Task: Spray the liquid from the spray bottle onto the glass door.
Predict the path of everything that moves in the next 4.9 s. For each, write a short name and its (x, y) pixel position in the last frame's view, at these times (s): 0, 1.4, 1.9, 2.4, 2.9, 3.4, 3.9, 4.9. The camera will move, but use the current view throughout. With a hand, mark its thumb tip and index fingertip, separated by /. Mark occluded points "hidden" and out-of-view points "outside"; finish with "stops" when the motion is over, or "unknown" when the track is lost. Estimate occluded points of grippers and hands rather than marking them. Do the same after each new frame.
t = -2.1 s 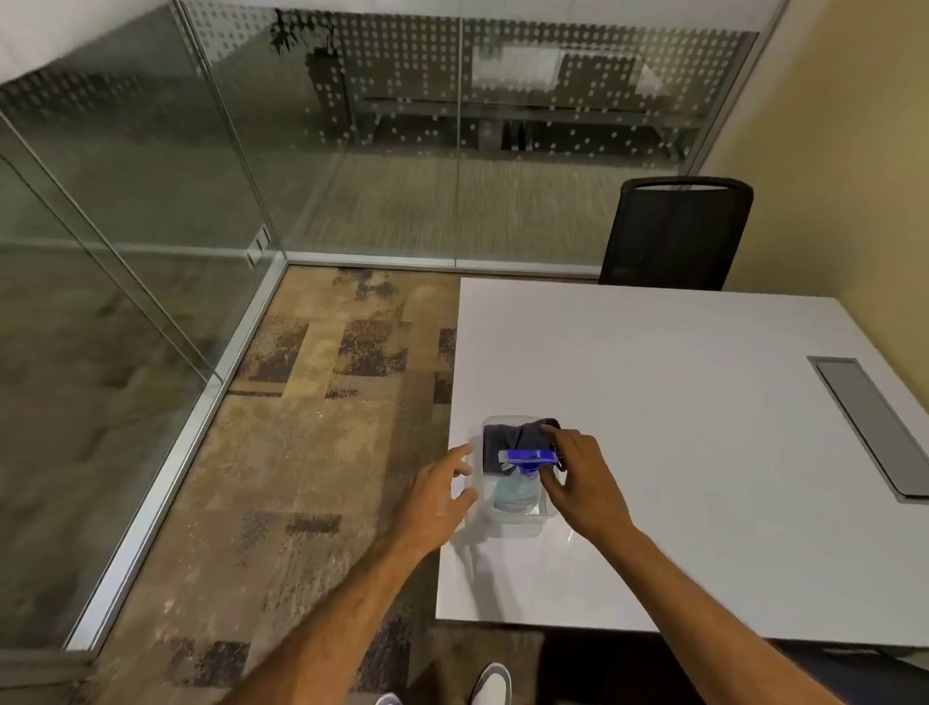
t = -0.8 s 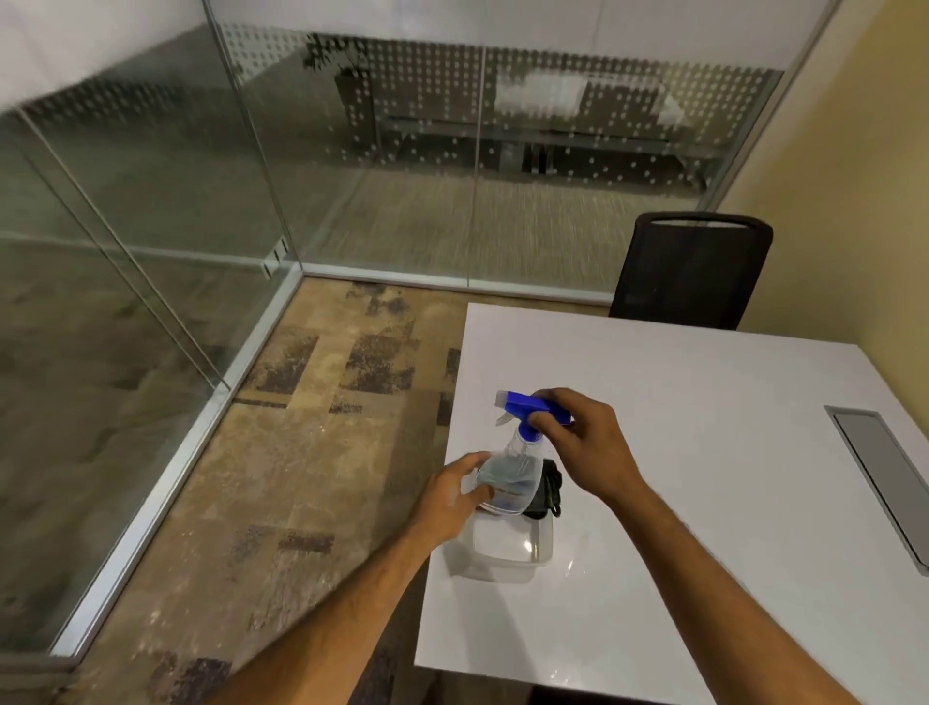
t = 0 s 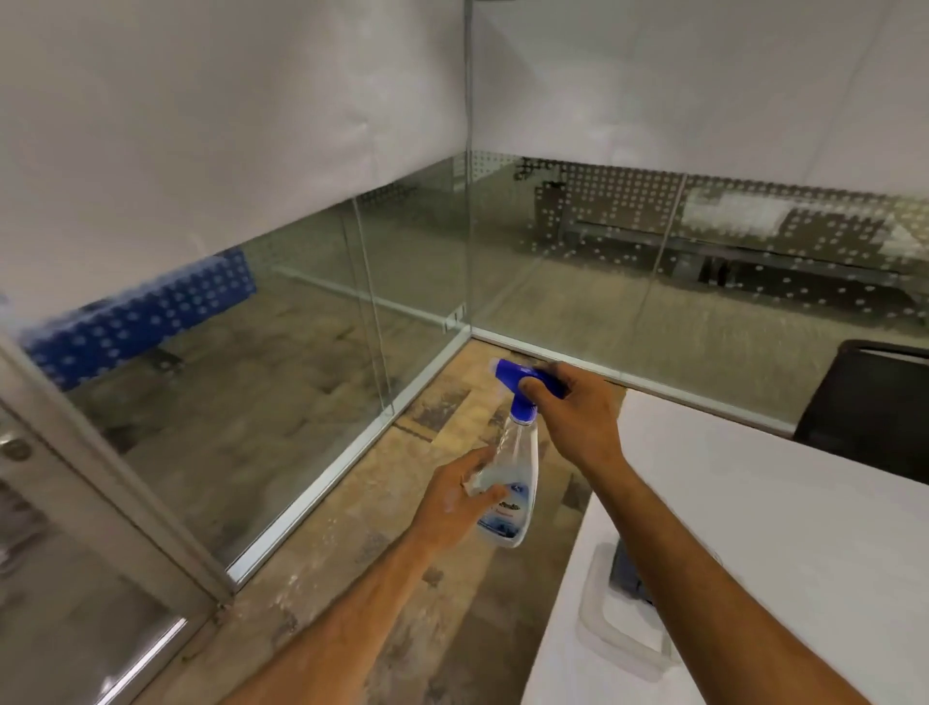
clear spray bottle with blue nozzle: (514, 465) outside outside outside outside outside outside outside
left hand: (503, 487)/(499, 449) outside outside outside outside outside outside outside
right hand: (520, 381)/(517, 372) outside outside outside unknown

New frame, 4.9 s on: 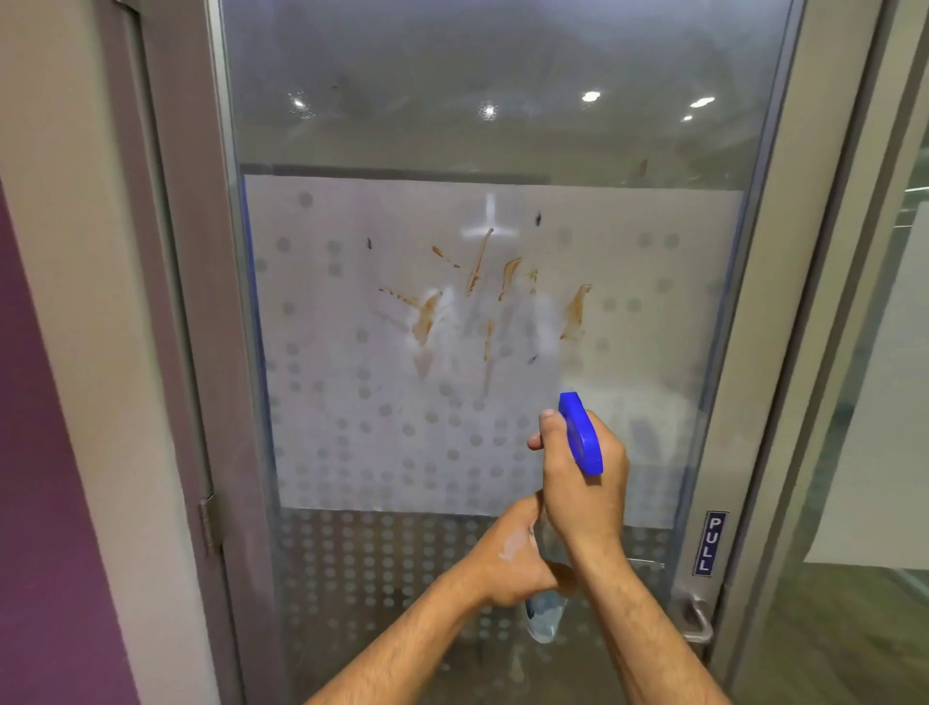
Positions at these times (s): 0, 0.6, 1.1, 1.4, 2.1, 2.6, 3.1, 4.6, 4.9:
clear spray bottle with blue nozzle: (550, 535) (426, 565) (480, 555) (531, 558) (527, 468) (437, 482) (433, 547) hidden hidden
left hand: (575, 564)/(584, 509) (457, 586)/(465, 531) (509, 590)/(524, 543) (546, 603)/(568, 553) (545, 525)/(571, 473) (456, 531)/(470, 492) (450, 608)/(476, 545) unknown
right hand: (554, 417)/(540, 446) (425, 438)/(419, 473) (490, 427)/(478, 455) (543, 435)/(538, 480) (546, 348)/(538, 397) (424, 377)/(422, 398) (422, 488)/(435, 481) unknown

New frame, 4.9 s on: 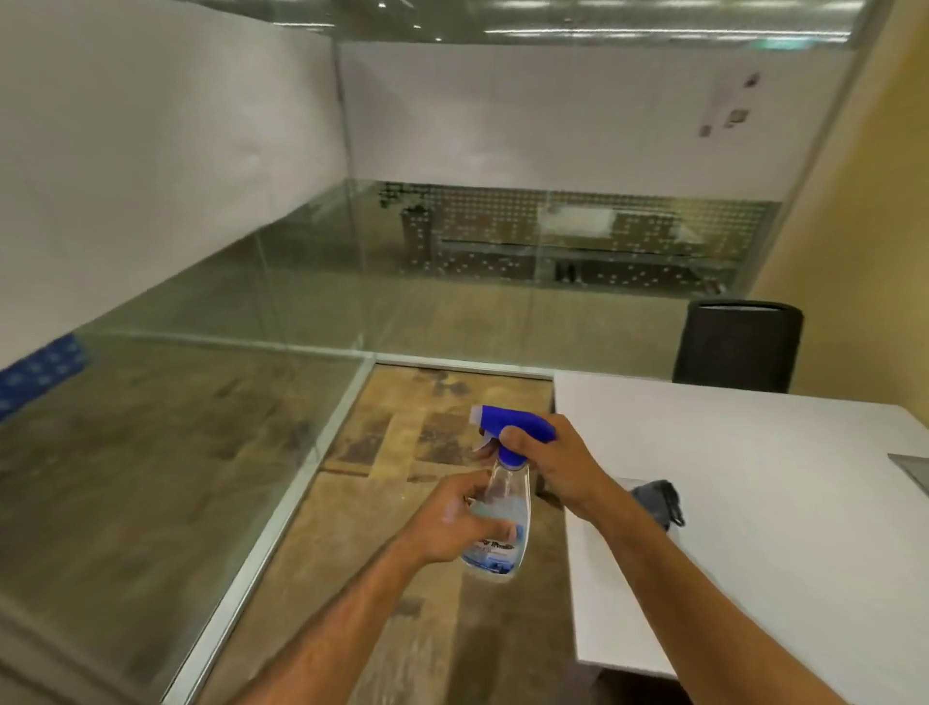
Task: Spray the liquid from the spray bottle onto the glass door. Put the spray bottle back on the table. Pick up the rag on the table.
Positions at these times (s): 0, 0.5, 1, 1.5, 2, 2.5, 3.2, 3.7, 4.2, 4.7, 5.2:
clear spray bottle with blue nozzle: (504, 500) (609, 461) (664, 478) (656, 515) (649, 521) (657, 527) stops
dark blue-grey rag: (656, 504) (656, 504) (656, 504) (656, 504) (656, 504) (656, 504) (637, 509) (655, 454) (653, 388) (646, 439) (554, 554)
left hand: (518, 534)/(509, 512) (619, 492)/(617, 463) (681, 505)/(668, 479) (659, 536)/(653, 523) (660, 541)/(655, 525) (614, 499)/(612, 485) (610, 520)/(612, 491) (625, 452)/(625, 433) (615, 399)/(613, 374) (609, 405)/(630, 400) (510, 500)/(524, 515)
right hand: (501, 418)/(485, 427) (616, 403)/(612, 397) (679, 444)/(666, 434) (674, 489)/(662, 479) (667, 496)/(656, 486) (708, 512)/(686, 495) (665, 505)/(661, 489) (680, 436)/(673, 426) (690, 357)/(681, 348) (687, 388)/(678, 393) (587, 642)/(530, 519)

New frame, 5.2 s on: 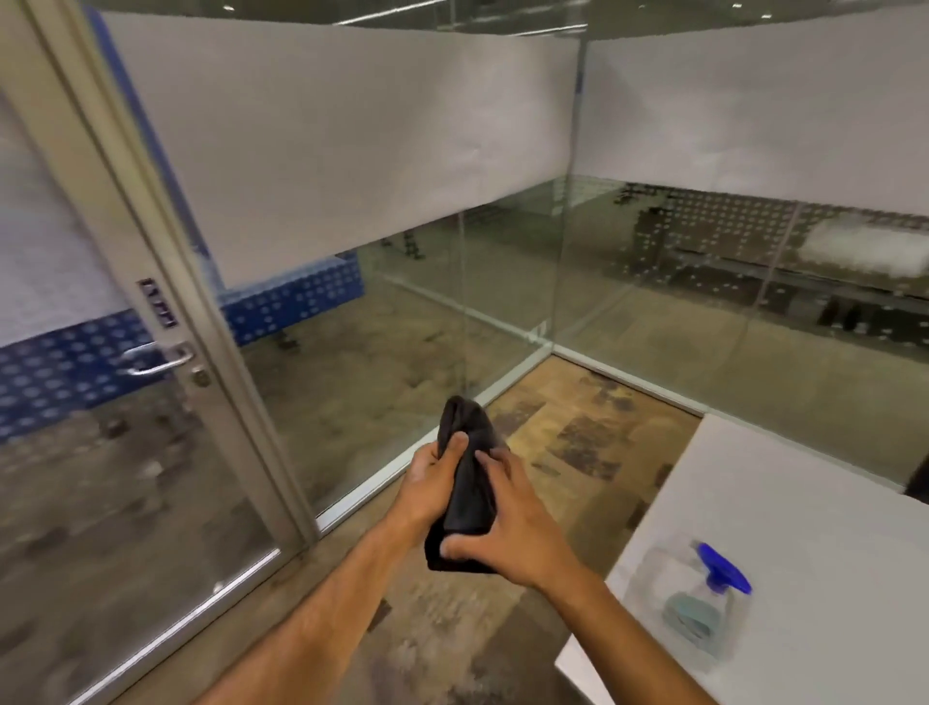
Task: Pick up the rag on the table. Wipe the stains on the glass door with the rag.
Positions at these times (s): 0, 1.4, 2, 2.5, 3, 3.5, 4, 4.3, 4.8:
dark blue-grey rag: (464, 487) outside outside outside outside outside outside outside outside
left hand: (456, 434)/(472, 457) outside outside outside outside outside outside outside outside
right hand: (436, 545)/(465, 455) outside outside outside outside outside outside outside outside

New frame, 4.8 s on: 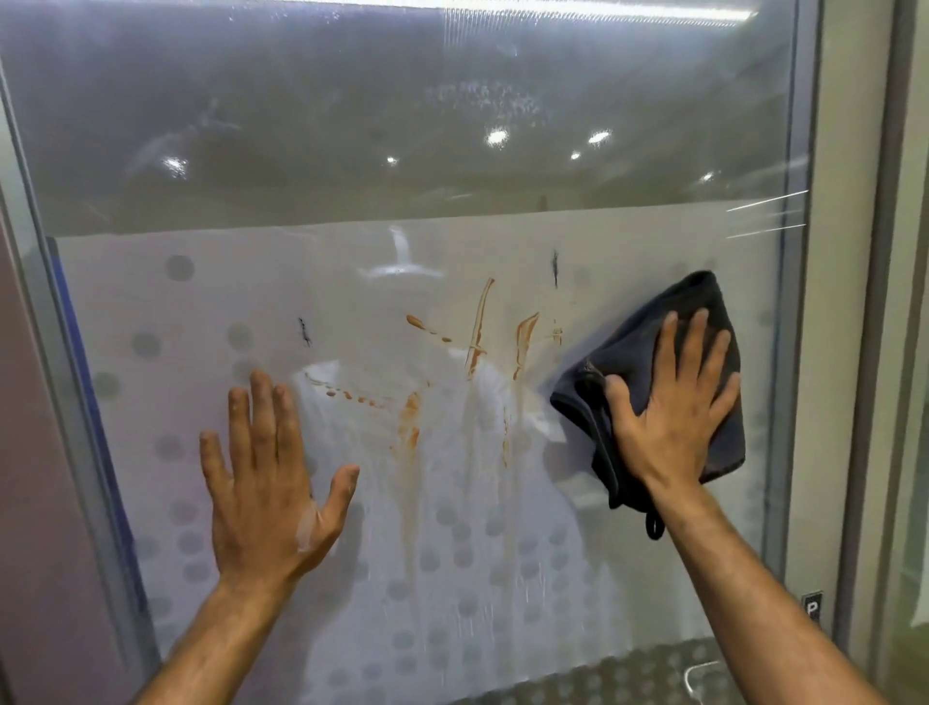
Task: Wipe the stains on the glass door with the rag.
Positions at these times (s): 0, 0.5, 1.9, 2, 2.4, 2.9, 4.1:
dark blue-grey rag: (656, 395) (621, 458) (599, 373) (611, 387) (631, 470) (512, 536) (472, 677)
right hand: (612, 377)/(674, 316) (576, 471)/(597, 390) (562, 379)/(554, 310) (575, 393)/(581, 324) (600, 463)/(633, 406) (463, 525)/(507, 460) (436, 647)/(488, 600)

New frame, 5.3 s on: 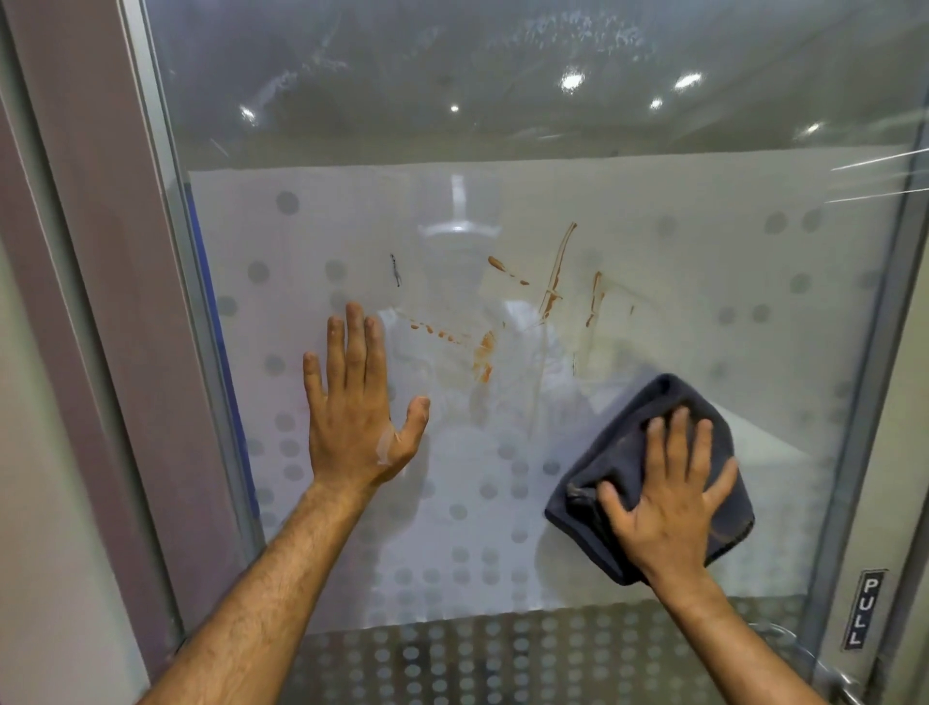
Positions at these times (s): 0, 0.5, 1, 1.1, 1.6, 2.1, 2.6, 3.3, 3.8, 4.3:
dark blue-grey rag: (653, 481) (698, 373) (591, 323) (594, 340) (660, 367) (678, 445) (635, 489) (562, 339) (500, 379) (507, 324)
left hand: (419, 392)/(361, 315) (419, 393)/(355, 317) (418, 393)/(355, 317) (418, 393)/(356, 317) (419, 393)/(357, 316) (419, 392)/(356, 317) (402, 402)/(339, 309) (387, 402)/(320, 316) stops
right hand: (604, 478)/(660, 413) (688, 337)/(727, 281) (580, 293)/(572, 250) (579, 318)/(569, 276) (609, 364)/(671, 293) (651, 426)/(721, 383) (609, 462)/(676, 427) (560, 303)/(598, 253) (453, 377)/(472, 307) (501, 275)/(524, 222)

